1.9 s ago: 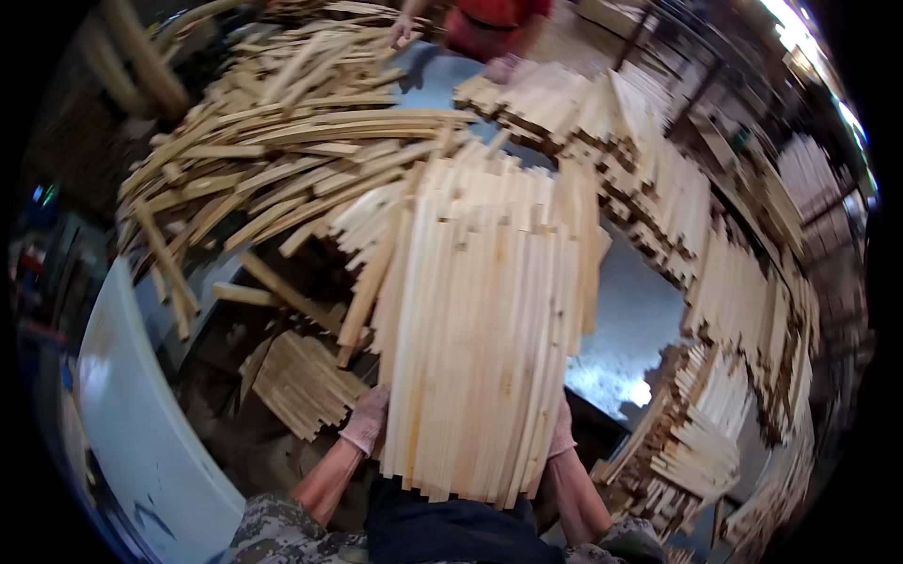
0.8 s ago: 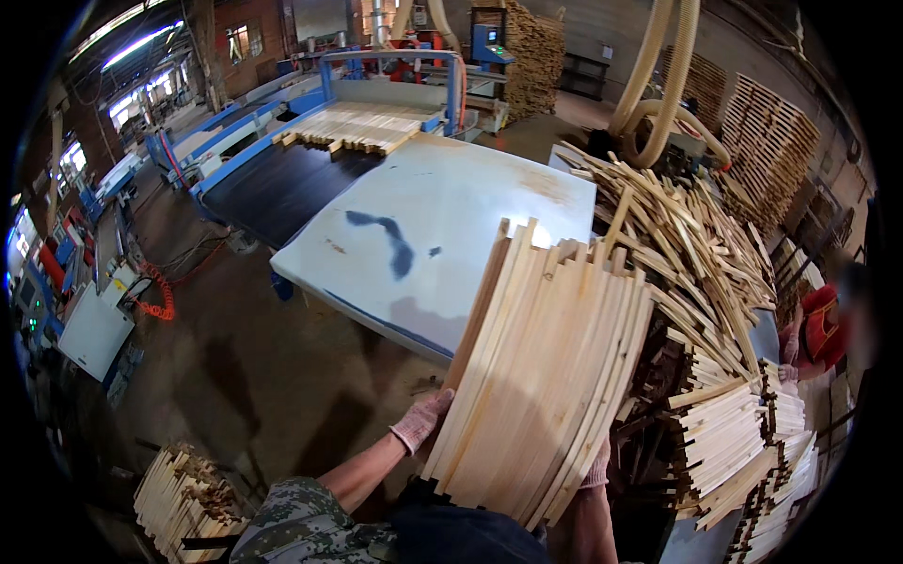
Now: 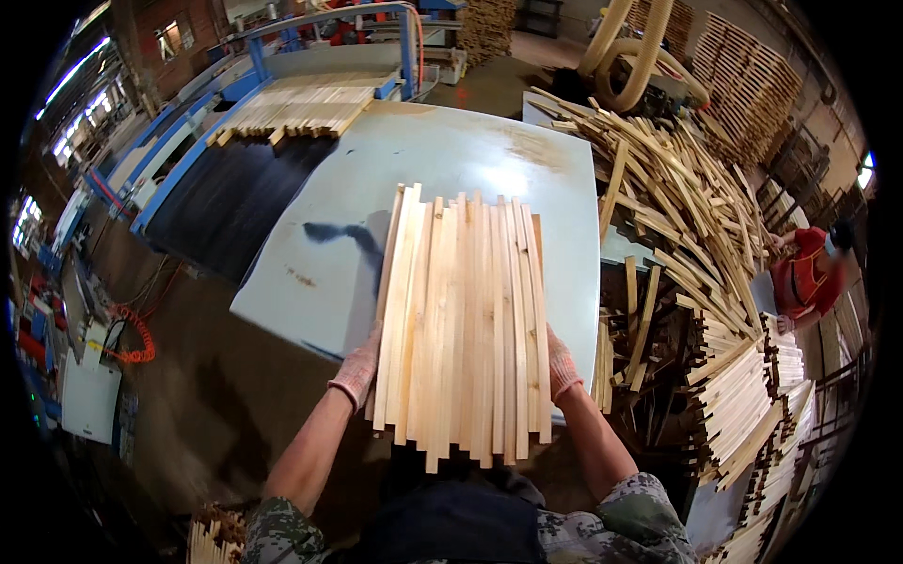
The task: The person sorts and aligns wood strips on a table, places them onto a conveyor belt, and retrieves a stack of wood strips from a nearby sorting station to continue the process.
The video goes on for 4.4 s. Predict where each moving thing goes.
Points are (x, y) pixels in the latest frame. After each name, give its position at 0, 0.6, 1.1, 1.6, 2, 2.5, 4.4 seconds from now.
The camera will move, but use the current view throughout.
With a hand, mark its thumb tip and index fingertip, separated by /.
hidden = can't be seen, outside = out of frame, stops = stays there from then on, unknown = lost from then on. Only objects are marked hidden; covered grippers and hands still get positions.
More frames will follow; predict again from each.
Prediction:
bundle of pale wood strips: (460, 324) (410, 233) (402, 224) (413, 227) (385, 223) (351, 229) (449, 251)
left hand: (380, 322)/(385, 344) (343, 211)/(355, 236) (336, 226)/(342, 219) (348, 222)/(348, 214) (326, 210)/(333, 207) (292, 220)/(297, 219) (427, 275)/(425, 267)
right hand: (528, 334)/(524, 328) (473, 238)/(466, 257) (462, 226)/(453, 240) (482, 242)/(493, 257) (447, 237)/(448, 252) (409, 233)/(422, 245) (547, 266)/(566, 293)

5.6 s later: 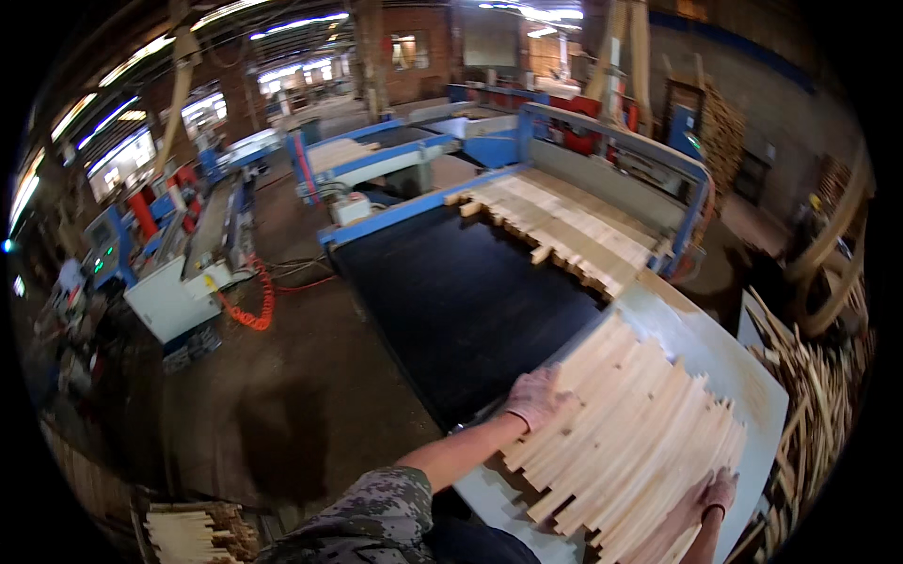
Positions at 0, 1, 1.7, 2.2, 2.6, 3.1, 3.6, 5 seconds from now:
bundle of pale wood strips: (628, 444) (612, 420) (622, 433) (623, 436) (619, 435) (622, 435) (621, 440) (621, 450)
left hand: (571, 395)/(555, 366) (567, 405)/(556, 375) (566, 406)/(554, 377) (564, 408)/(552, 379) (563, 409)/(551, 378) stops

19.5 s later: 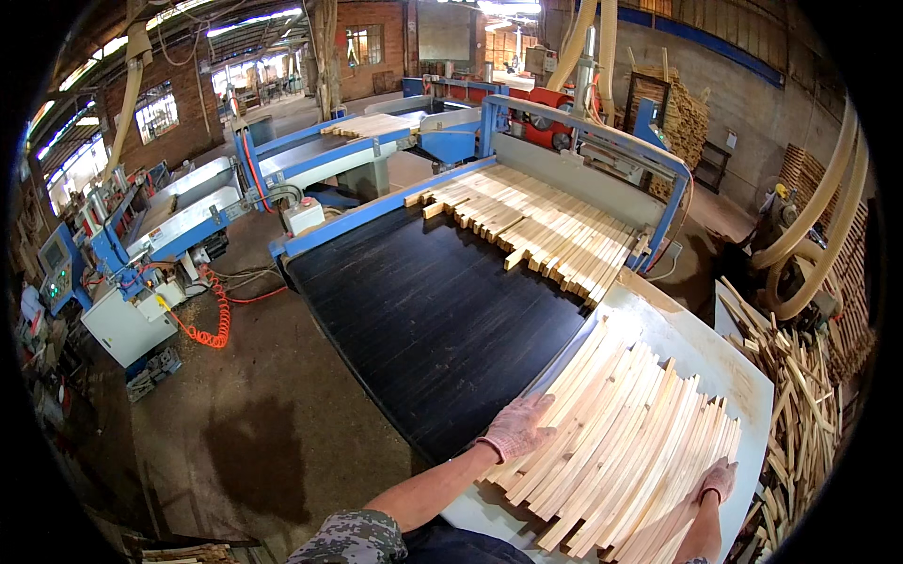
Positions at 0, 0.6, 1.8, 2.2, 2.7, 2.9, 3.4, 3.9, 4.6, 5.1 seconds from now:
right hand: (726, 460)/(735, 464) (727, 459)/(736, 464) (728, 461)/(734, 464) (727, 459)/(734, 464) (728, 462)/(736, 466) (724, 463)/(734, 463) (726, 461)/(733, 467) (725, 459)/(733, 465) (724, 460)/(730, 465) (716, 490)/(706, 508)

